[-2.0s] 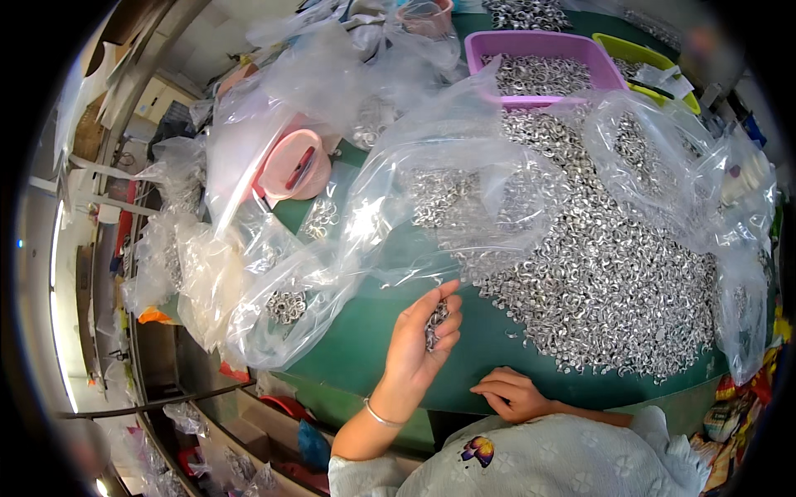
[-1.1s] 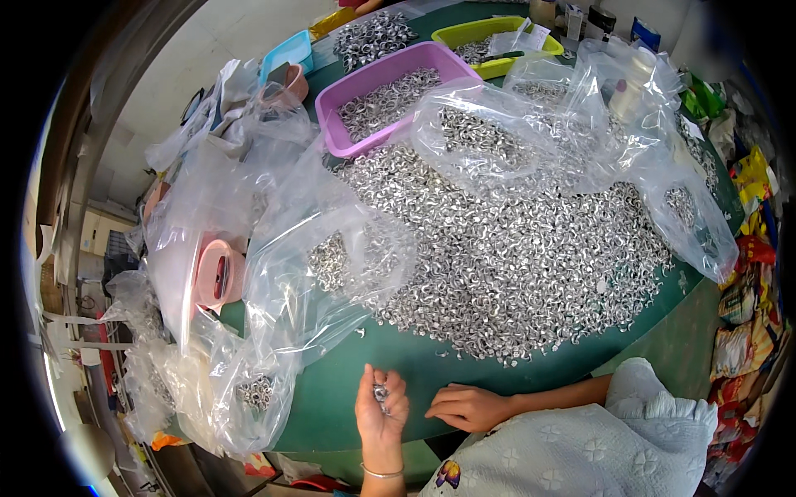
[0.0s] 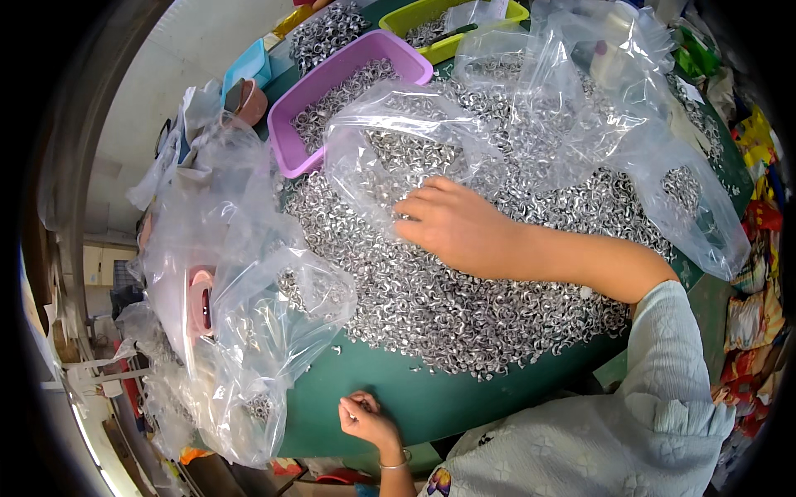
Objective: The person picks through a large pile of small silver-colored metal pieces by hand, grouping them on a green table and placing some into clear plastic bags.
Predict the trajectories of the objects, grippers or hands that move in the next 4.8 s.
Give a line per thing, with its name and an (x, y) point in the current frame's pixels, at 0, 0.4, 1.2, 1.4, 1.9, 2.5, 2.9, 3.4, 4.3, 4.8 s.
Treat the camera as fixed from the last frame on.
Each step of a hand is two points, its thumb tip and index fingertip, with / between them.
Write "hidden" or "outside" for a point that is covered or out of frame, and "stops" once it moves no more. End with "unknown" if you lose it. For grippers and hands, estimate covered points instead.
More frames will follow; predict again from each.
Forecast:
handful of small silver metal pieces: (362, 405) (362, 405) (365, 393) (367, 399) (371, 404) (370, 400) (370, 398) (390, 366) (392, 359) (391, 359)
small clear plastic bag of metal pieces: (408, 152) (412, 160) (413, 165) (413, 165) (426, 151) (429, 147) (442, 145) (462, 137) stops
large clear plastic bag of metal pieces: (286, 292) (286, 292) (286, 292) (286, 292) (286, 292) (286, 292) (286, 292) (286, 292) (286, 292) (319, 296)
left hand: (340, 397)/(362, 402) (342, 394)/(362, 398) (346, 383)/(366, 386) (344, 389)/(365, 391) (346, 396)/(368, 400) (349, 390)/(369, 393) (351, 388)/(373, 390) (398, 347)/(411, 360) stops
right hand: (429, 237)/(410, 232) (455, 259)/(433, 231) (463, 428)/(424, 424) (474, 182)/(452, 168) (440, 168)/(446, 147) (451, 157)/(447, 144) (448, 151)/(448, 144) (451, 171)/(446, 162) (296, 264)/(281, 263) (297, 276)/(292, 276)

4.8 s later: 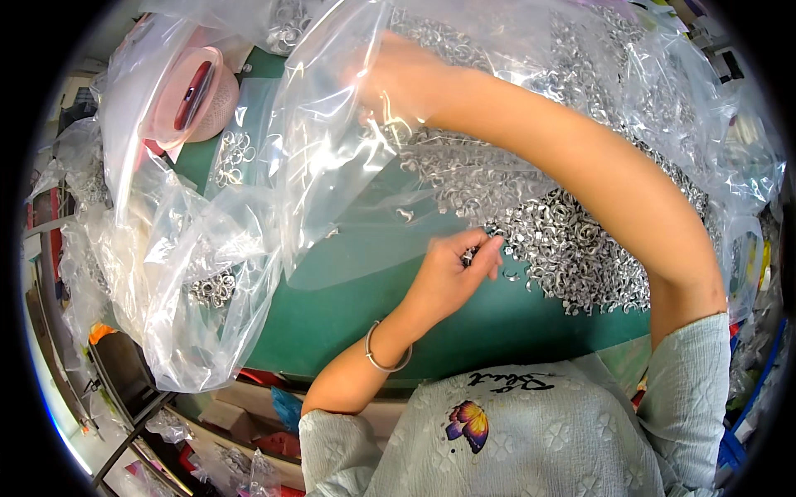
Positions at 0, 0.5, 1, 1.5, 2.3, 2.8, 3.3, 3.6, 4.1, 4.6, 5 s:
handful of small silver metal pieces: (469, 256) (467, 253) (467, 253) (464, 252) (461, 249) (459, 248) (459, 247) (458, 246) (454, 245) (474, 284) (473, 268)
large clear plastic bag of metal pieces: (417, 130) (414, 120) (411, 116) (408, 104) (415, 112) (424, 114) (427, 115) (422, 109) (408, 102) (434, 96) (434, 96)
left hand: (498, 242)/(493, 265) (496, 240)/(492, 260) (496, 239)/(492, 260) (492, 237)/(490, 260) (492, 235)/(489, 258) (492, 232)/(488, 256) (493, 235)/(488, 256) (492, 232)/(486, 255) (485, 230)/(482, 254) (456, 240)/(498, 228) (451, 230)/(482, 191)
right hand: (375, 93)/(362, 92) (389, 55)/(380, 51) (402, 55)/(380, 52) (450, 164)/(399, 135) (369, 89)/(369, 78) (426, 104)/(429, 87) (451, 125)/(456, 115) (411, 58)/(404, 33) (323, 6)/(321, 11) (548, 208)/(506, 174) (574, 238)/(554, 216)

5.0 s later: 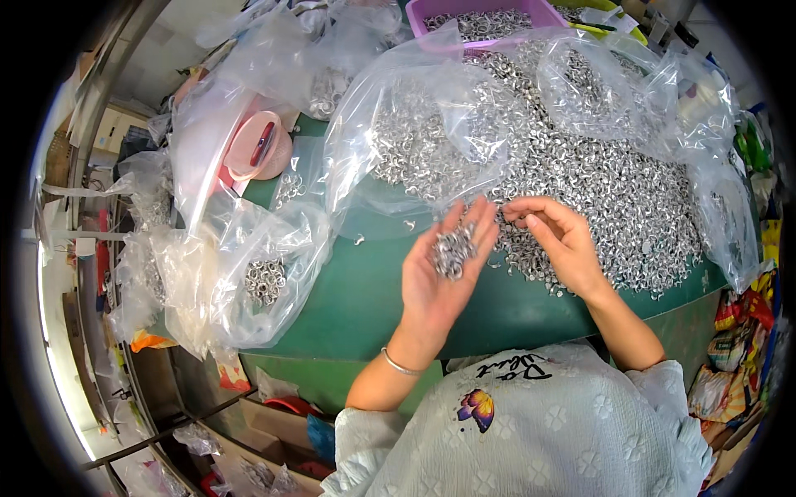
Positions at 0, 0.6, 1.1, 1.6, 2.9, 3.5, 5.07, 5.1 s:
loose cluster of silver metal pieces: hidden hidden (499, 219) (484, 238) (424, 250) (410, 257) (396, 262) (396, 262)
left hand: (432, 223)/(453, 196) (443, 202)/(436, 167) (495, 198)/(502, 170) (486, 250)/(489, 217) (408, 251)/(402, 230) (415, 290)/(416, 267) (381, 288)/(376, 268) (381, 287)/(374, 265)
right hand: (526, 218)/(507, 205) (548, 255)/(549, 231) (495, 242)/(506, 190) (486, 273)/(500, 212) (504, 202)/(488, 182) (513, 244)/(502, 228) (429, 236)/(433, 230) (433, 234)/(438, 228)

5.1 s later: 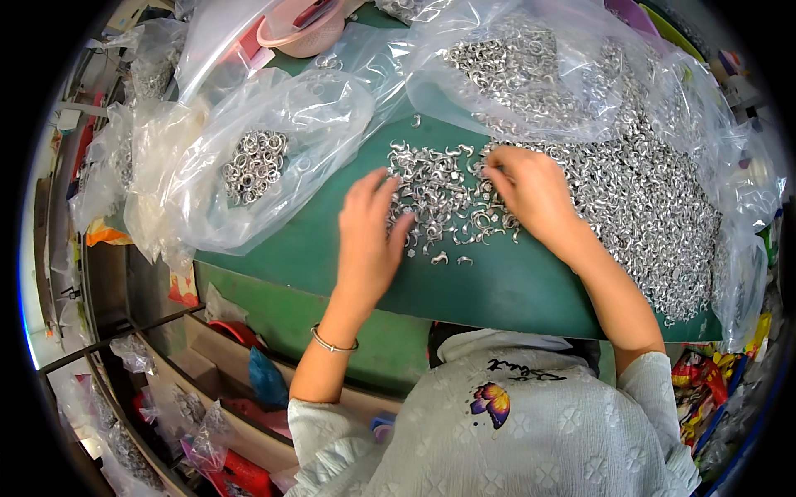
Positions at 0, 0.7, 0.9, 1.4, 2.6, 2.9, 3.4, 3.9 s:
thin silver metal ring: hidden (473, 286) (486, 288) (489, 289) hidden hidden (513, 247) (607, 237)
curved silver metal piece: hidden hidden hidden (500, 195) (514, 252) (524, 282) hidden hidden
left hand: (402, 217)/(404, 186) (484, 287)/(500, 271) (480, 279)/(497, 262) (492, 282)/(508, 265) (501, 243)/(510, 231) (504, 233)/(514, 221) (510, 242)/(516, 220) (617, 248)/(613, 209)
right hand: (485, 173)/(493, 170) (491, 218)/(492, 212) (503, 217)/(509, 216) (504, 195)/(515, 194) (528, 262)/(525, 265) (542, 291)/(541, 292) (685, 25)/(684, 26) (658, 265)/(645, 252)

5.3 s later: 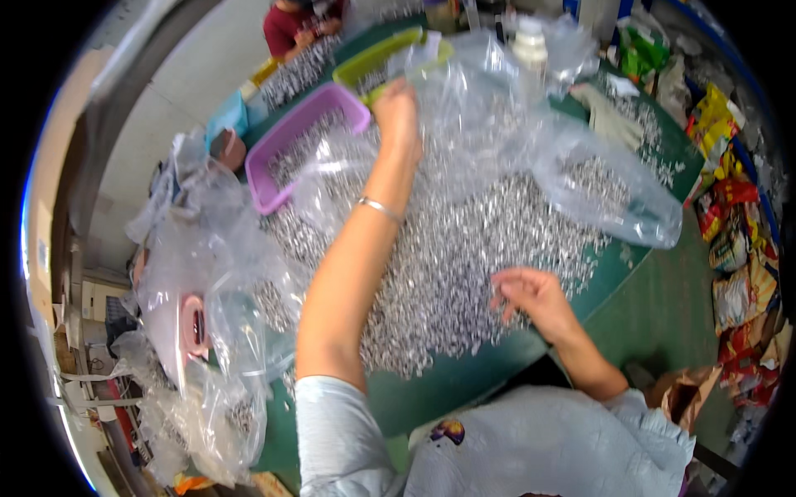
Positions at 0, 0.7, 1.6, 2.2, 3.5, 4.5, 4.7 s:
loose cluster of silver metal pieces: (312, 391) (312, 391) (305, 390) (295, 399) (289, 405) stops
left hand: (410, 92)/(412, 80) (398, 363)/(391, 355) (326, 412)/(317, 403) (348, 426)/(342, 414) (354, 422)/(341, 407) (362, 420)/(349, 408) (361, 425)/(345, 414)
right hand: (502, 285)/(489, 279) (433, 356)/(419, 345) (353, 370)/(334, 364) (362, 383)/(346, 378) (377, 387)/(366, 382) (368, 402)/(361, 397) (373, 393)/(355, 389)

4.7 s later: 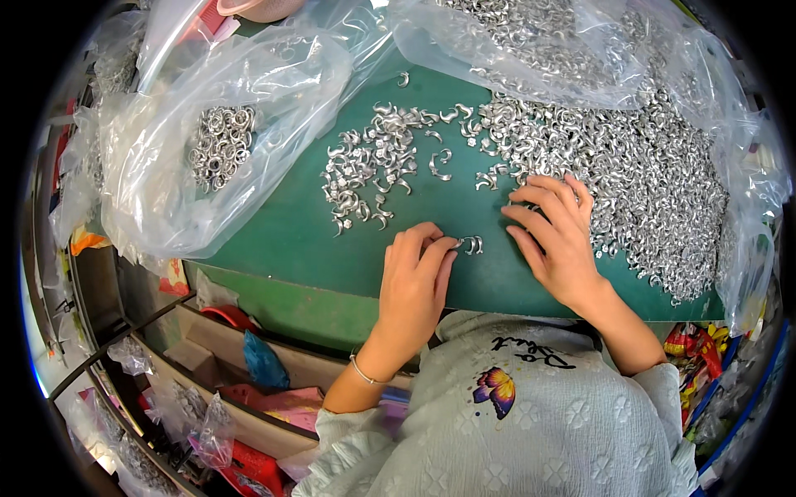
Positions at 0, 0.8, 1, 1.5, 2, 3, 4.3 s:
loose cluster of silver metal pieces: (371, 162) (371, 162) (371, 162) (371, 162) (375, 155) (381, 142) (406, 141)
small bunch of curved silver pieces: (460, 246) (466, 270) (462, 268) (453, 270) (312, 237) (372, 217) hidden
left hand: (451, 261)/(454, 233) (464, 286)/(465, 254) (484, 298)/(479, 257) (466, 284)/(469, 269) (320, 233)/(315, 225) (373, 229)/(368, 203) (311, 222)/(303, 204)
right hand: (513, 232)/(507, 210) (483, 288)/(475, 263) (504, 262)/(501, 237) (499, 251)/(494, 240) (387, 241)/(354, 211) (438, 179)/(421, 143) (371, 210)/(346, 176)

